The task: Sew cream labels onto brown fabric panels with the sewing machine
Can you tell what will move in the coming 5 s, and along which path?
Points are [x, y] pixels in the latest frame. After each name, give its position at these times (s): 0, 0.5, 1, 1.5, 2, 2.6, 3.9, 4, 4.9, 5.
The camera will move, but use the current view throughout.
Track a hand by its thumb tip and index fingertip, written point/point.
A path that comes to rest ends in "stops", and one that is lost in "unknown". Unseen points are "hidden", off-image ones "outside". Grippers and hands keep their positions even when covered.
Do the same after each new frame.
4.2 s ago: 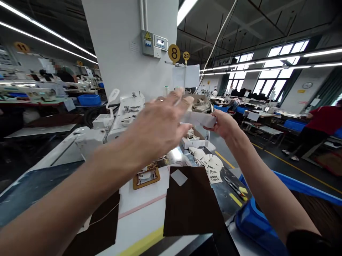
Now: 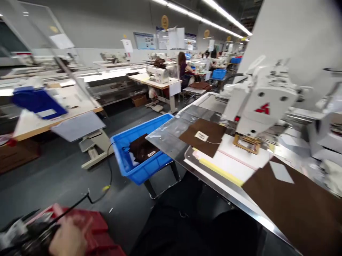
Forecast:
brown fabric panel: [297, 206] [272, 189] [272, 197] [279, 180] [293, 164] stops
brown panel with sewn label: [203, 136] [203, 136] [203, 136] [199, 125] stops
small white backing patch: [281, 172] [281, 172] [272, 161] [254, 154] [237, 148] [242, 140] [246, 136] stops

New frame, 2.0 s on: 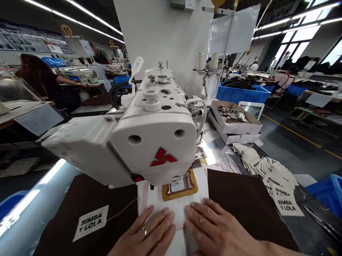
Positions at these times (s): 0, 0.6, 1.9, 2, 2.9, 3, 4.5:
brown fabric panel: [246, 210] [246, 210] [246, 210] [246, 210] [246, 210] [246, 210] [256, 242]
small white backing patch: [179, 213] [178, 188] [180, 185] stops
left hand: outside/[177, 229] [174, 253]/[174, 198] [176, 237]/[176, 190] [175, 235]/[175, 190] [173, 233]/[175, 196] [174, 233]/[175, 197] outside/[206, 237]
right hand: [190, 253]/[186, 223] outside/[182, 200] outside/[188, 200] outside/[187, 201] [192, 249]/[187, 199] [192, 248]/[187, 199] [242, 201]/[231, 194]

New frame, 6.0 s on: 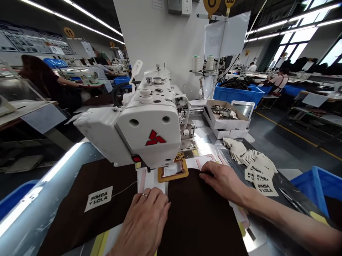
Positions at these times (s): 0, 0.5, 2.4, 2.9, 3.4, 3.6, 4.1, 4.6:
brown fabric panel: [199, 217] [197, 227] [181, 207] [176, 206] [176, 207] [176, 209] [174, 202] [175, 194]
brown panel with sewn label: [96, 199] [96, 199] [96, 199] [96, 199] [96, 199] [96, 199] [96, 199] [103, 183]
left hand: [168, 204]/[167, 212] [157, 209]/[157, 208] unknown
right hand: [203, 174]/[204, 175] [204, 188]/[204, 189] [193, 166]/[199, 170] [197, 164]/[194, 164] [202, 211]/[191, 187] [199, 212]/[189, 182] [193, 209]/[186, 175] [187, 198]/[186, 166]

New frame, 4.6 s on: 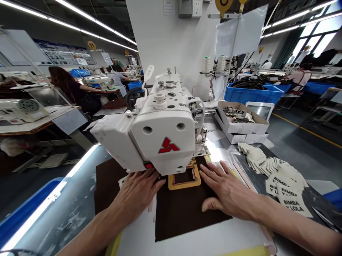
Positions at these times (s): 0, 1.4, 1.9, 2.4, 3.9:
brown fabric panel: [187, 203] [187, 194] stops
brown panel with sewn label: [118, 185] [125, 184] stops
left hand: [162, 181]/[159, 181] [159, 243]/[166, 209] unknown
right hand: [201, 208]/[198, 172] [224, 234]/[214, 193] [227, 230]/[217, 200] [227, 235]/[216, 203] [237, 230]/[222, 205]

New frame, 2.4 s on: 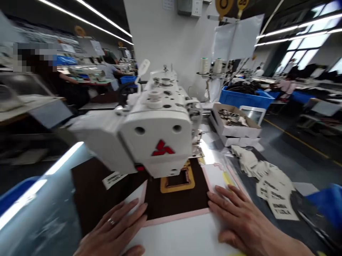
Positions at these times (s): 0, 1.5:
left hand: [139, 244]/[146, 218] [149, 246]/[156, 217]
right hand: [217, 240]/[207, 206] [227, 235]/[213, 209]

